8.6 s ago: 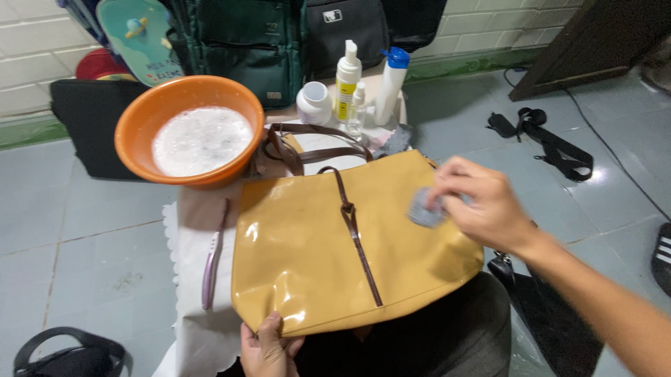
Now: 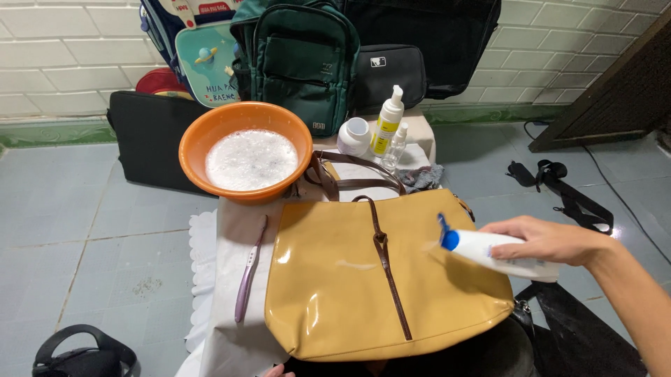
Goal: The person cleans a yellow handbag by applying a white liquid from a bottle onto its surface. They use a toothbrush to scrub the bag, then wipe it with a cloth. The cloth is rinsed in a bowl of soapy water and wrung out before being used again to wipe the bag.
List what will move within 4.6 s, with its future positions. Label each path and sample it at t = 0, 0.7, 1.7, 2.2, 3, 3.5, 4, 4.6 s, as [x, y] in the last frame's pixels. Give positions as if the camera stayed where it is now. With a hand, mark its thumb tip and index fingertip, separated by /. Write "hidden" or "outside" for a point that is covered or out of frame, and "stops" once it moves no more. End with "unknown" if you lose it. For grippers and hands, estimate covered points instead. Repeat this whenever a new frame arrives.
white bottle with blue flip cap: [499, 254] [521, 207] [414, 123] stops
purple and white toothbrush: [250, 268] [250, 268] [250, 268] [250, 268] [243, 246] [335, 309] [378, 282] [374, 272]
right hand: [493, 254]/[471, 250] [537, 217]/[496, 201] [416, 151]/[422, 113] [417, 157]/[421, 151] [397, 169]/[412, 167] [361, 329]/[339, 307] [399, 307]/[385, 276] [398, 303]/[384, 271]

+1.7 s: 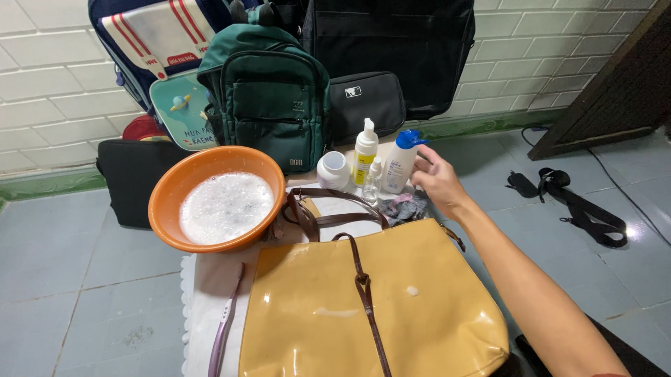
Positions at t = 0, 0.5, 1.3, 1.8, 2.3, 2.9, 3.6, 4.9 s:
purple and white toothbrush: [225, 320] [225, 320] [234, 301] [326, 373] [374, 329] [371, 316] outside [316, 286]
yellow handbag with brown straps: [369, 308] [369, 308] [369, 308] [369, 308] [369, 308] [381, 316] [389, 318] [384, 320]
right hand: [409, 182]/[412, 143] [411, 188]/[416, 180] [393, 200]/[407, 197] outside/[333, 367] [402, 353]/[385, 320] [402, 347]/[385, 312] outside/[339, 375] [355, 306]/[305, 256]

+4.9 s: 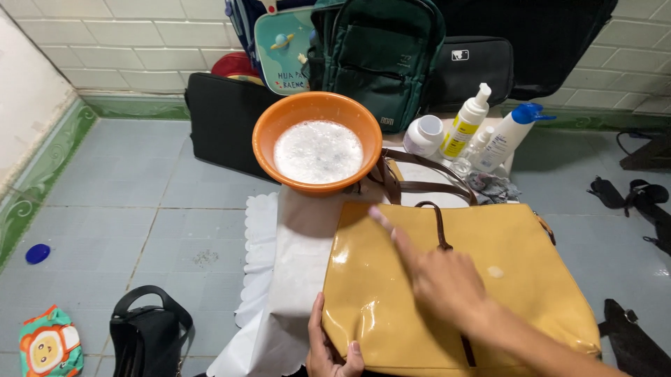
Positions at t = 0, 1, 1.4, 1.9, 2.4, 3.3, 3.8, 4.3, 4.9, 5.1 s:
purple and white toothbrush: [396, 237] [401, 259] [413, 246] [376, 275] [374, 342] [397, 349] [422, 292] [398, 315] [372, 354] [432, 264]
yellow handbag with brown straps: [453, 286] [453, 283] [451, 281] [451, 273] [455, 277] [449, 273] [442, 269] [449, 271] [452, 273] [450, 276]
left hand: [354, 345]/[318, 298] [356, 343]/[315, 298] [355, 341]/[316, 292] [354, 337]/[316, 288] [359, 336]/[318, 291] [354, 337]/[310, 296] [352, 335]/[307, 300] [352, 333]/[312, 298] [340, 339]/[315, 296] [354, 338]/[315, 300]
right hand: [423, 267]/[380, 209] [433, 299]/[381, 237] [420, 272]/[398, 222] [399, 310]/[377, 271] [428, 369]/[381, 339] [440, 363]/[400, 330] [442, 344]/[422, 296] [412, 354]/[368, 306] [400, 359]/[374, 333] [437, 295]/[408, 249]

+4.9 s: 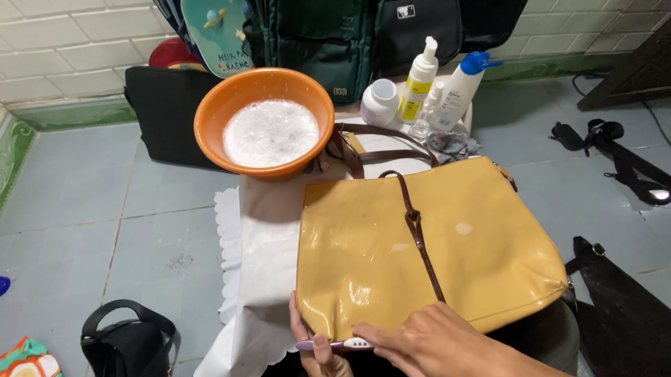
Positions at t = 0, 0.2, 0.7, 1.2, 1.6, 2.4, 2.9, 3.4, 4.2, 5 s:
purple and white toothbrush: [352, 343] [400, 244] [365, 245] [346, 220] [321, 219] [388, 284] [425, 323] [402, 357] hidden [432, 279]
left hand: [319, 334]/[292, 294] [333, 330]/[292, 298] [338, 325]/[295, 295] [337, 327]/[294, 296] [337, 327]/[293, 296] [338, 333]/[294, 308] [332, 334]/[289, 308] [332, 339]/[306, 320] [379, 332]/[370, 316] [375, 340]/[357, 321]
right hand: [380, 343]/[351, 323] [409, 274]/[374, 233] [395, 275]/[371, 235] [360, 243]/[347, 221] [353, 248]/[329, 223] [431, 325]/[386, 274] [468, 363]/[431, 317] [417, 348]/[401, 302] unknown

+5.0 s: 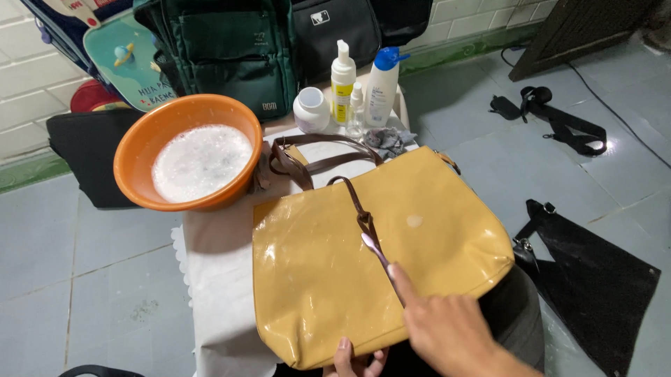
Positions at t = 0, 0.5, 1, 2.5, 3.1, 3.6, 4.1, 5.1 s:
purple and white toothbrush: [389, 268] [370, 238] [354, 213] [340, 264] [329, 338] [332, 340] [338, 371] [367, 238]
yellow handbag with brown straps: [375, 250] [377, 253] [383, 249] [383, 260] [391, 259] [392, 258] [392, 260] [387, 260]
left hand: [347, 340]/[329, 324] [351, 341]/[345, 342] [316, 350]/[273, 342] [306, 356]/[258, 329] [315, 352]/[265, 327] [316, 356]/[263, 331] [312, 356]/[264, 329] [310, 357]/[261, 330]
right hand: [412, 311]/[398, 264] [390, 276]/[374, 233] [373, 246]/[358, 207] [371, 295]/[326, 251] [374, 361]/[330, 336] [389, 341]/[337, 316] [382, 339]/[343, 323] [381, 277]/[353, 226]

